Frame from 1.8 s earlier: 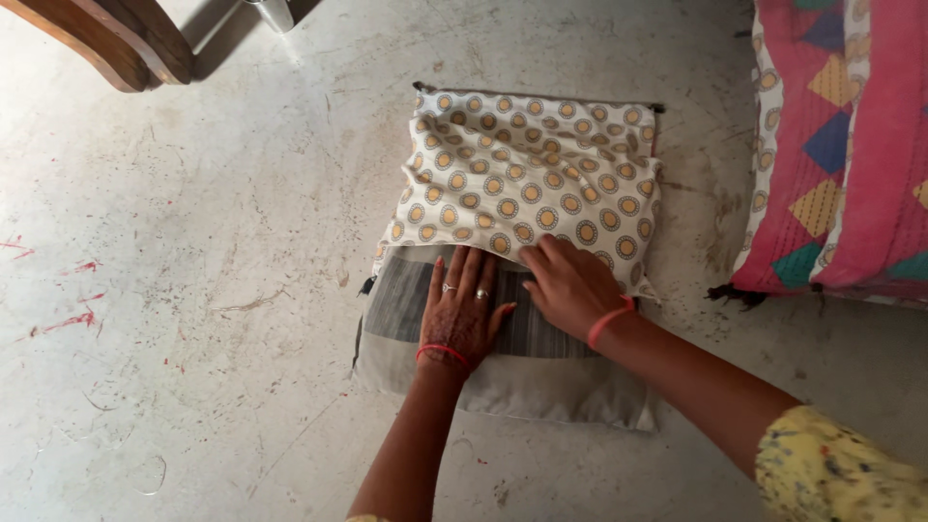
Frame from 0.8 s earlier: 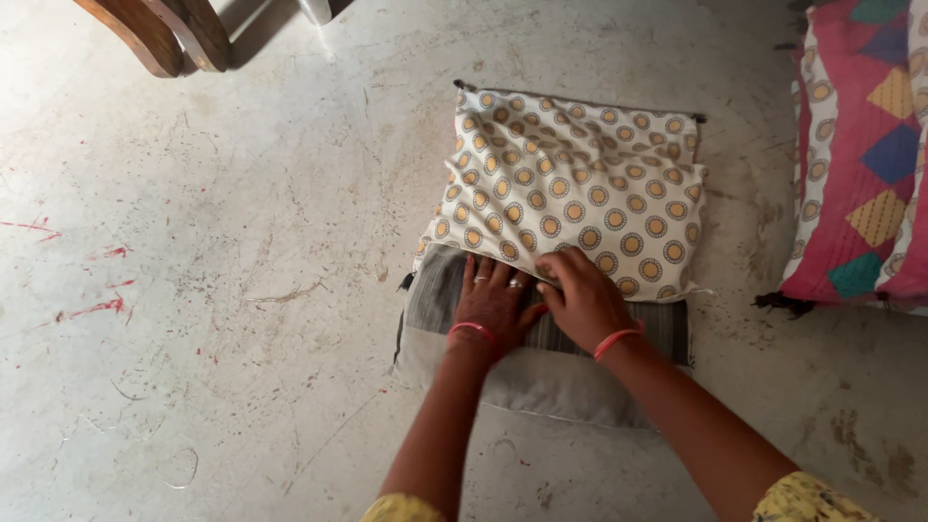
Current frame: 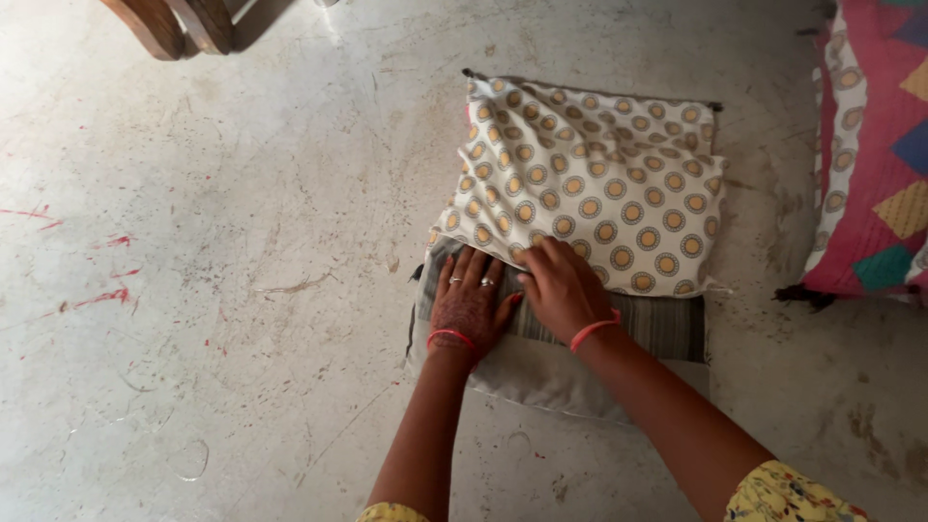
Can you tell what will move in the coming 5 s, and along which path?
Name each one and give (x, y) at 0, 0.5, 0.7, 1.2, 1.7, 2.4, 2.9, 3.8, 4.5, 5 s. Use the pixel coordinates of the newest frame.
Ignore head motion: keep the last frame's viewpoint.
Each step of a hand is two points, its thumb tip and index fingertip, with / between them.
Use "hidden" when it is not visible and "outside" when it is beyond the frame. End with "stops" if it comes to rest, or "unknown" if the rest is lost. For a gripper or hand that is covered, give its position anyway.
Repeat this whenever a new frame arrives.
pink patterned cushion cover with white dotted back: (587, 181) (589, 182) (587, 179) (571, 159) (576, 165) (563, 147) (546, 156) (557, 152) (484, 33) (559, 134)
grey and cream cushion insert: (558, 331) (560, 333) (567, 329) (581, 304) (595, 306) (604, 290) (620, 294) (646, 286) (586, 256) (585, 289)
left hand: (516, 294)/(498, 250) (451, 263)/(427, 238) (452, 257)/(434, 239) (435, 247)/(428, 239) (446, 246)/(437, 249) (456, 242)/(446, 229) (448, 278)/(446, 278) (470, 239)/(482, 227) (440, 232)/(449, 234) (461, 251)/(414, 229)
right hand: (523, 275)/(526, 263) (576, 306)/(618, 258) (578, 299)/(618, 252) (550, 277)/(562, 257) (476, 323)/(473, 250) (514, 280)/(517, 240) (529, 275)/(541, 238) (517, 283)/(521, 213) (585, 150)/(590, 89) (689, 230)/(681, 209)

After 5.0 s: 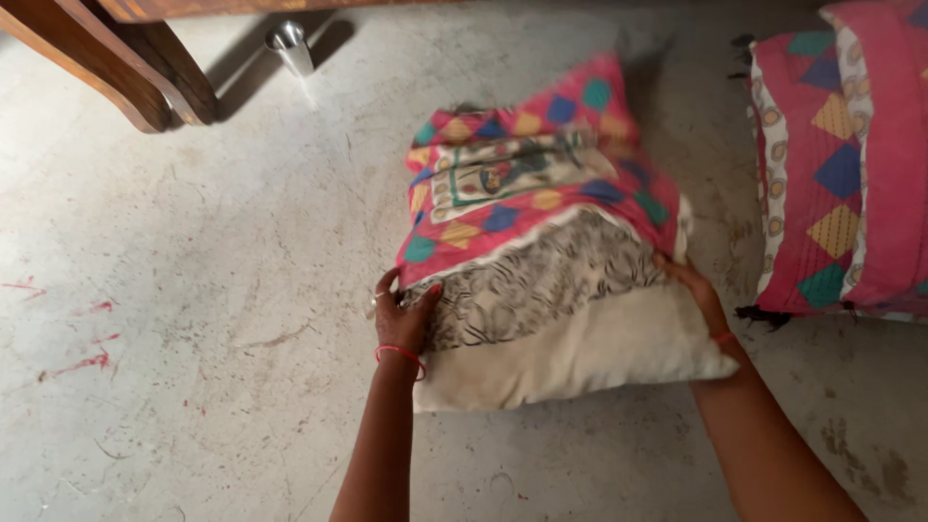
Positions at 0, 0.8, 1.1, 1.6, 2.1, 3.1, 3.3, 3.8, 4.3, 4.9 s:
pink patterned cushion cover with white dotted back: (522, 177) (527, 189) (528, 192) (533, 205) (545, 210) (543, 219) (545, 221) (546, 222) (537, 216) (547, 220)
grey and cream cushion insert: (558, 319) (539, 341) (540, 346) (539, 359) (543, 360) (544, 373) (545, 374) (553, 375) (551, 365) (547, 367)
left hand: (439, 289)/(395, 270) (589, 335)/(575, 285) (597, 344)/(590, 297) (597, 343)/(585, 312) (595, 345)/(586, 310) (507, 340)/(489, 302) (475, 328)/(456, 296) (430, 288)/(428, 277) (405, 337)/(406, 327) (479, 328)/(485, 299)
right hand: (648, 259)/(641, 238) (626, 277)/(627, 262) (625, 293)/(620, 287) (671, 321)/(663, 299) (694, 339)/(688, 328) (525, 324)/(518, 314) (507, 341)/(505, 312) (465, 411)/(435, 340) (470, 375)/(460, 313) (589, 324)/(592, 308)

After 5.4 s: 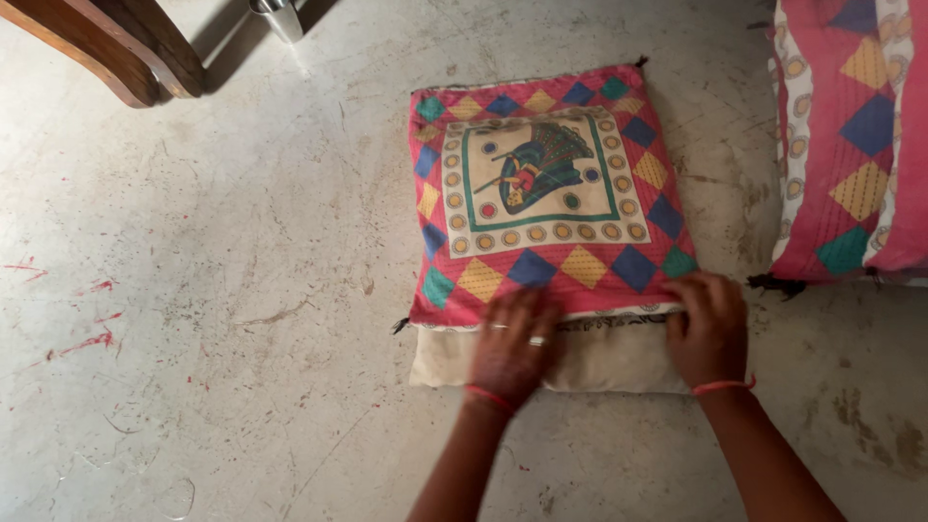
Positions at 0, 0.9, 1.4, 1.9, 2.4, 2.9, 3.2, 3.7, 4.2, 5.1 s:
pink patterned cushion cover with white dotted back: (542, 196) (543, 194) (551, 196) (550, 198) (552, 197) (552, 200) (552, 201) (548, 204) (607, 186) (472, 171)
grey and cream cushion insert: (558, 355) (550, 345) (545, 351) (537, 350) (550, 348) (554, 352) (565, 356) (569, 365) (641, 322) (544, 316)
left hand: (547, 337)/(554, 301) (633, 340)/(659, 297) (614, 360)/(627, 323) (608, 354)/(614, 314) (538, 327)/(506, 294) (400, 306)/(387, 304) (447, 283)/(415, 273) (438, 288)/(408, 277) (497, 306)/(466, 281) (410, 260)/(394, 234)
right hand: (683, 312)/(668, 287) (701, 311)/(701, 304) (663, 324)/(668, 303) (661, 328)/(660, 321) (624, 317)/(619, 302) (661, 297)/(680, 275) (657, 276)/(698, 257) (656, 283)/(659, 272) (750, 192)/(738, 166) (470, 260)/(463, 214)

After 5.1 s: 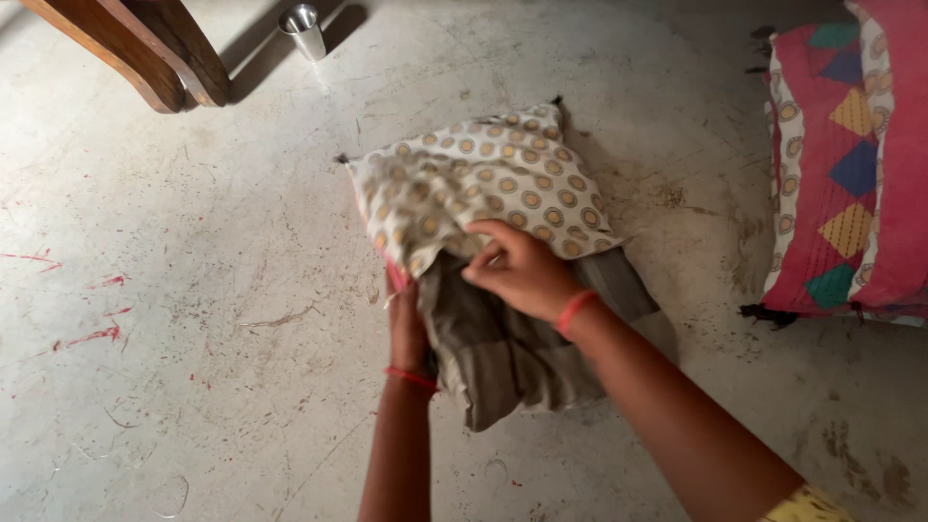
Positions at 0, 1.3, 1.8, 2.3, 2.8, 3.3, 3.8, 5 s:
pink patterned cushion cover with white dotted back: (478, 188) (502, 181) (507, 187) (506, 192) (511, 197) (513, 192) (519, 207) (516, 210)
grey and cream cushion insert: (536, 334) (514, 331) (518, 338) (509, 345) (514, 343) (500, 340) (495, 350) (511, 353)
left hand: (412, 268)/(399, 242) (494, 272)/(513, 224) (486, 268)/(455, 226) (600, 340)/(583, 303) (616, 346)/(591, 284) (579, 348)/(550, 286) (577, 350)/(548, 295) (513, 344)/(494, 292)
right hand: (469, 273)/(467, 229) (644, 302)/(638, 285) (661, 309)/(658, 304) (635, 293)/(636, 265) (647, 302)/(641, 293) (579, 297)/(582, 270) (576, 317)/(578, 314) (507, 316)/(502, 291)

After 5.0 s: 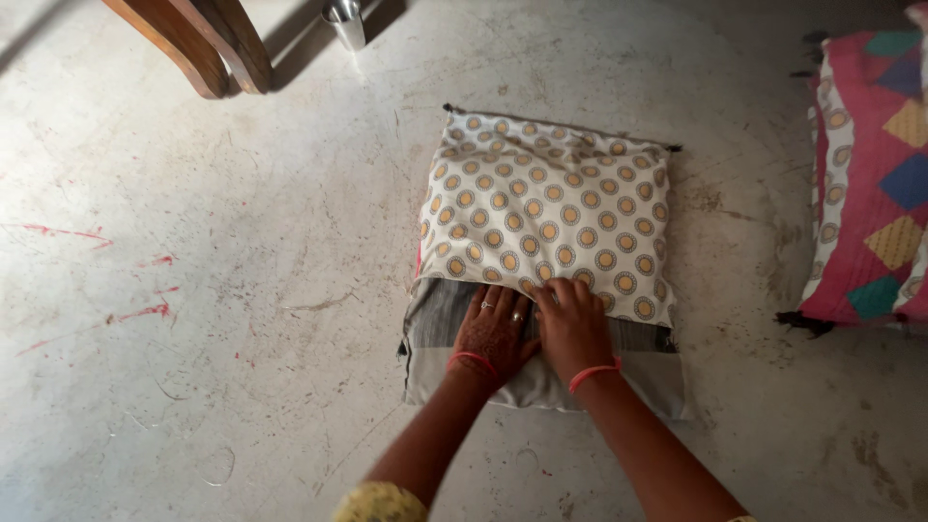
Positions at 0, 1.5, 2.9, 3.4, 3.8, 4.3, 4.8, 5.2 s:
grey and cream cushion insert: (539, 351) (551, 339) (554, 361) (542, 347) (550, 350) (552, 338) (556, 339) (561, 343)
left hand: (542, 342)/(523, 290) (478, 326)/(474, 275) (432, 295)/(413, 262) (419, 292)/(418, 283) (414, 297)/(414, 292) (425, 298)/(424, 303) (427, 286)/(413, 279) (433, 316)/(426, 318)
right hand: (537, 314)/(533, 289) (547, 309)/(543, 283) (458, 313)/(457, 305) (420, 371)/(434, 318) (458, 370)/(435, 316) (491, 325)/(472, 282) (484, 346)/(455, 300) (492, 345)/(460, 302)

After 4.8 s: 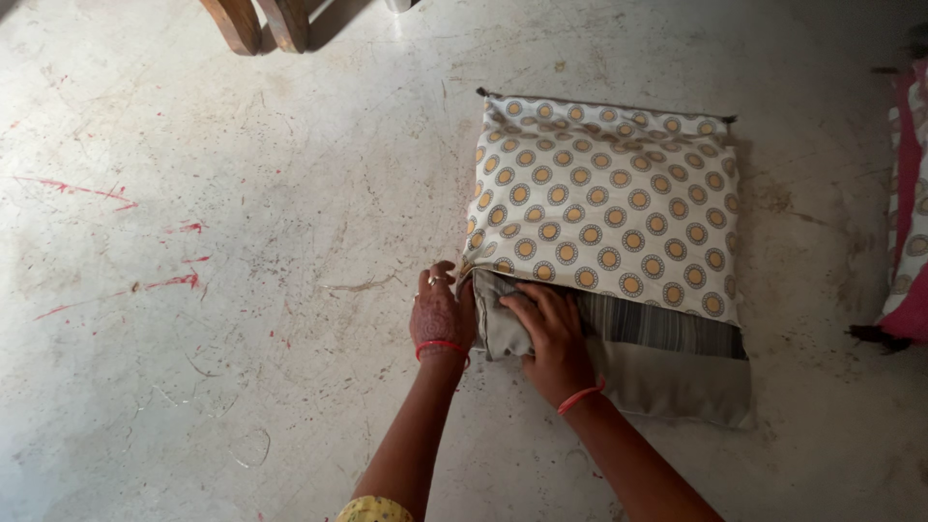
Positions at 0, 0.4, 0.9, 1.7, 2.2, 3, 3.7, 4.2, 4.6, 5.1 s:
pink patterned cushion cover with white dotted back: (605, 203) (604, 207) (592, 202) (597, 203) (591, 209) (585, 204) (583, 217) (590, 215) (585, 206) (588, 206)
grey and cream cushion insert: (616, 348) (618, 351) (618, 344) (624, 345) (616, 349) (612, 348) (612, 366) (600, 363) stops
left hand: (470, 281)/(454, 272) (476, 314)/(468, 315) (478, 315)/(465, 308) (472, 320)/(474, 284) (475, 332)/(468, 295) (537, 373)/(552, 327) (586, 346)/(598, 299) (607, 356)/(587, 301) (612, 345)/(611, 294) (642, 356)/(626, 291)
right hand: (532, 349)/(506, 300) (539, 348)/(509, 302) (530, 345)/(505, 295) (527, 359)/(509, 298) (524, 378)/(511, 311) (664, 326)/(648, 309) (661, 341)/(662, 316) (675, 356)/(673, 323) (668, 352)/(669, 303) (669, 340)/(671, 317)

